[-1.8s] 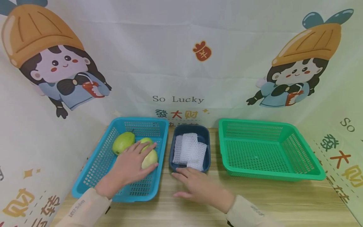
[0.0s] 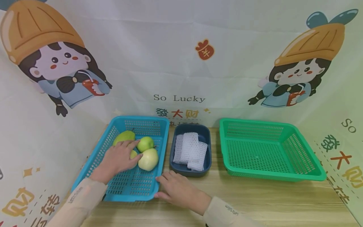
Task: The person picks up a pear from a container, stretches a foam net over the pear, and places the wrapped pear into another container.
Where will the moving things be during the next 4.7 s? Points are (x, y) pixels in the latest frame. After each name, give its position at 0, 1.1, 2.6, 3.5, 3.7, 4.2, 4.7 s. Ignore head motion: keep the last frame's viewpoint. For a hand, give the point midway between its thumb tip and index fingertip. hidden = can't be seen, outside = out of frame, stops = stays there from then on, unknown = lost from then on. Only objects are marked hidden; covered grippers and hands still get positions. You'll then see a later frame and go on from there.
yellow pear: (132, 156) (129, 159) (130, 160) (130, 158) (131, 157) (140, 156) (153, 160)
left hand: (139, 144) (132, 149) (133, 156) (133, 155) (134, 153) (141, 153) (154, 157)
right hand: (153, 180) (153, 181) (154, 181) (154, 181) (154, 181) (154, 181) (163, 178)

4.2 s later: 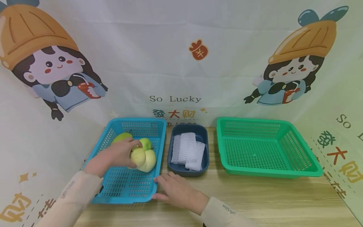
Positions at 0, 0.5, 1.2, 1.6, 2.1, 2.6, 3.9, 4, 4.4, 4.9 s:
yellow pear: (137, 158) (150, 161) (175, 174) (184, 189) (186, 195) stops
left hand: (138, 154) (151, 158) (174, 169) (183, 183) (185, 189) (187, 188) (160, 162) (159, 162) (158, 165) (158, 166)
right hand: (152, 182) (161, 179) (191, 172) (197, 171) (199, 171) (199, 171) (199, 171) (199, 170) (197, 168) (191, 159)

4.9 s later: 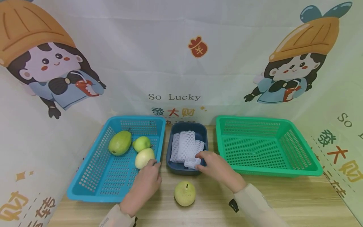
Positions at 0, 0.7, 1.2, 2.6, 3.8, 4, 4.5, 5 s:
white foam net sleeve: (187, 145) (187, 145) (187, 144) (188, 145) (198, 159) (204, 164) (219, 180) (221, 188)
right hand: (190, 158) (186, 152) (185, 151) (190, 145) (203, 152) (209, 157) (220, 174) (222, 182)

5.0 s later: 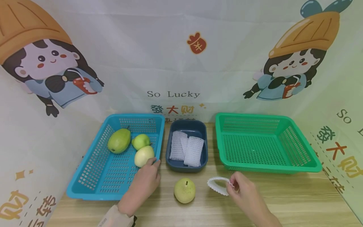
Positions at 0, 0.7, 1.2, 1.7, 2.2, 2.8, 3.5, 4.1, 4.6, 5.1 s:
white foam net sleeve: (221, 185) (224, 186) (231, 187) (230, 189) (221, 191) (216, 190) (216, 193) (213, 192) (208, 191) (214, 199)
left hand: (156, 162) (168, 165) (184, 180) (187, 182) (183, 181) (178, 180) (180, 178) (180, 178) (177, 177) (179, 181)
right hand: (221, 180) (224, 183) (223, 184) (213, 188) (204, 191) (199, 191) (194, 185) (197, 185) (194, 183) (195, 183)

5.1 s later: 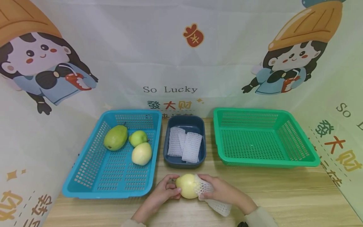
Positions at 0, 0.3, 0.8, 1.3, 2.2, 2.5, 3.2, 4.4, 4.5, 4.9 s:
white foam net sleeve: (212, 195) (212, 199) (212, 194) (212, 191) (212, 190) (212, 190) (210, 191) (205, 190) stops

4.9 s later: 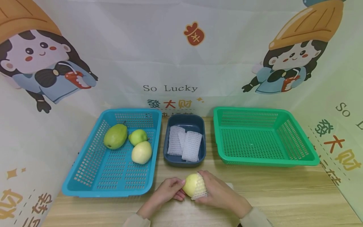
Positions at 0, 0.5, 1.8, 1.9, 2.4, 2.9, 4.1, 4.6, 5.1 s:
yellow pear: (194, 185) (194, 186) (196, 182) (196, 183) (196, 182) (197, 183) (200, 185) (202, 184) (202, 183)
white foam net sleeve: (204, 189) (204, 189) (203, 198) (202, 196) (200, 189) (203, 189) (205, 180) (211, 181) (212, 179)
left hand: (181, 178) (182, 179) (182, 179) (181, 178) (182, 177) (183, 178) (187, 181) (189, 187) (189, 186)
right hand: (191, 180) (189, 179) (195, 169) (197, 169) (202, 176) (203, 174) (204, 171) unknown

